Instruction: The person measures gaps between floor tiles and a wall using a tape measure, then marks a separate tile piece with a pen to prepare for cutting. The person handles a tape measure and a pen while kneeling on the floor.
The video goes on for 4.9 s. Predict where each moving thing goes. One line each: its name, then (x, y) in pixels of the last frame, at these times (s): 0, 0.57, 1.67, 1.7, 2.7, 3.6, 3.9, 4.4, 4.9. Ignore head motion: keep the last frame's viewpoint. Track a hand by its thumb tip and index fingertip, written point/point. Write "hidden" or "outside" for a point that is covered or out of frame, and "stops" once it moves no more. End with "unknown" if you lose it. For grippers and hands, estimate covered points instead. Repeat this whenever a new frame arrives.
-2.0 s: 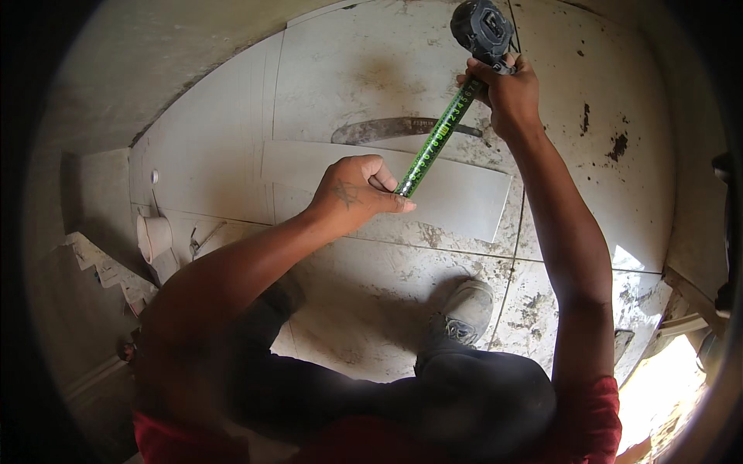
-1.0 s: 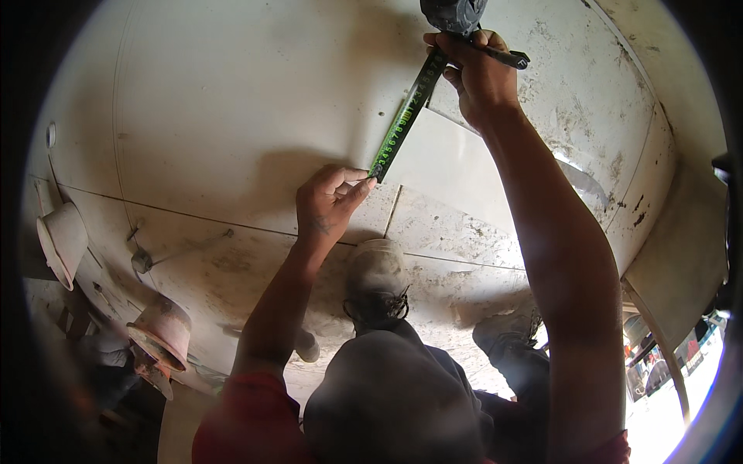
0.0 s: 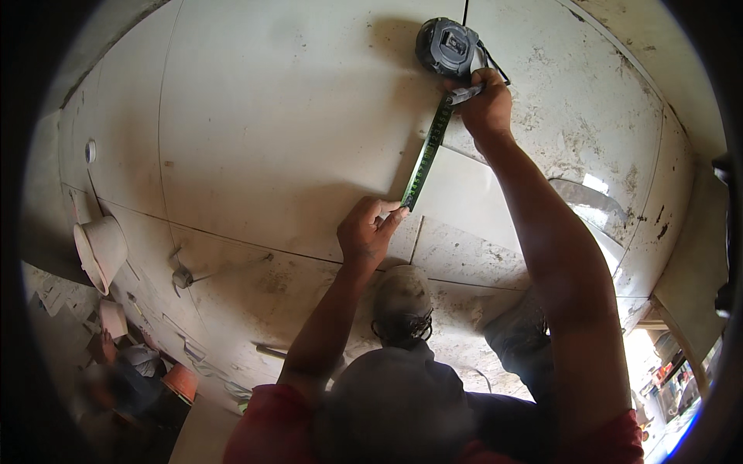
dark tape measure with green blade: (447, 49) (436, 64) (441, 53) (440, 53) (411, 63) (419, 66) stops
black pen: (467, 93) (450, 95) (509, 169) (511, 164) (481, 132) (488, 138) stops
right hand: (448, 82)/(464, 85) (439, 86)/(471, 84) (460, 127)/(468, 133) (462, 117)/(474, 124) (419, 115)/(437, 105) (428, 117)/(446, 109) stops

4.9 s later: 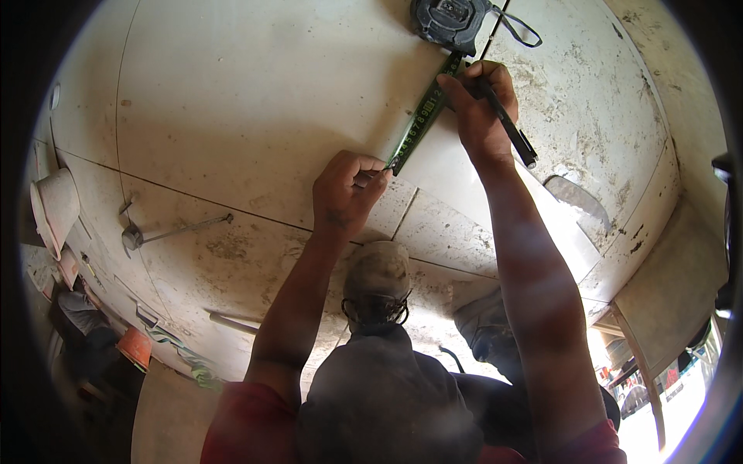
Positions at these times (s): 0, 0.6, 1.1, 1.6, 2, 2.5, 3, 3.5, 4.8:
black pen: (506, 119) (507, 119) (504, 120) (505, 120) (505, 120) (505, 122) (506, 122) (506, 119) (493, 193)
right hand: (439, 80)/(464, 77) (442, 80)/(466, 74) (440, 80)/(462, 77) (441, 81)/(464, 78) (441, 80)/(464, 78) (441, 81)/(465, 77) (443, 82)/(465, 78) (440, 80)/(464, 76) (441, 173)/(445, 160)

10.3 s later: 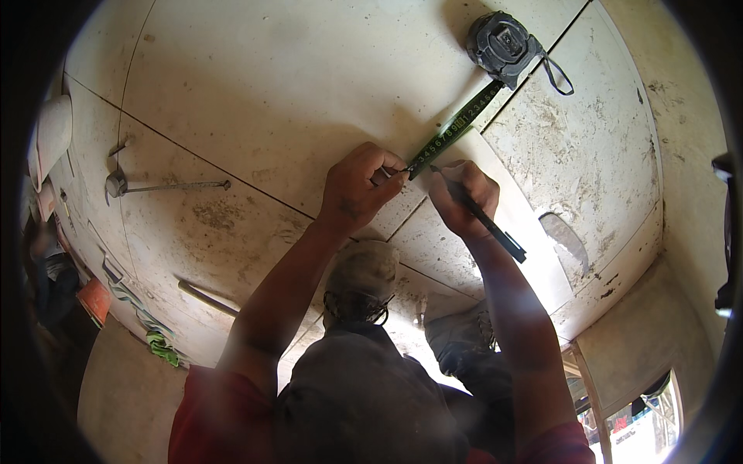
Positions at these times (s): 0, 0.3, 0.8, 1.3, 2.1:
black pen: (482, 216) (482, 215) (482, 216) (489, 221) (532, 44)
right hand: (434, 180)/(448, 182) (434, 181)/(448, 182) (434, 181)/(449, 179) (439, 182)/(454, 181) (489, 35)/(527, 15)

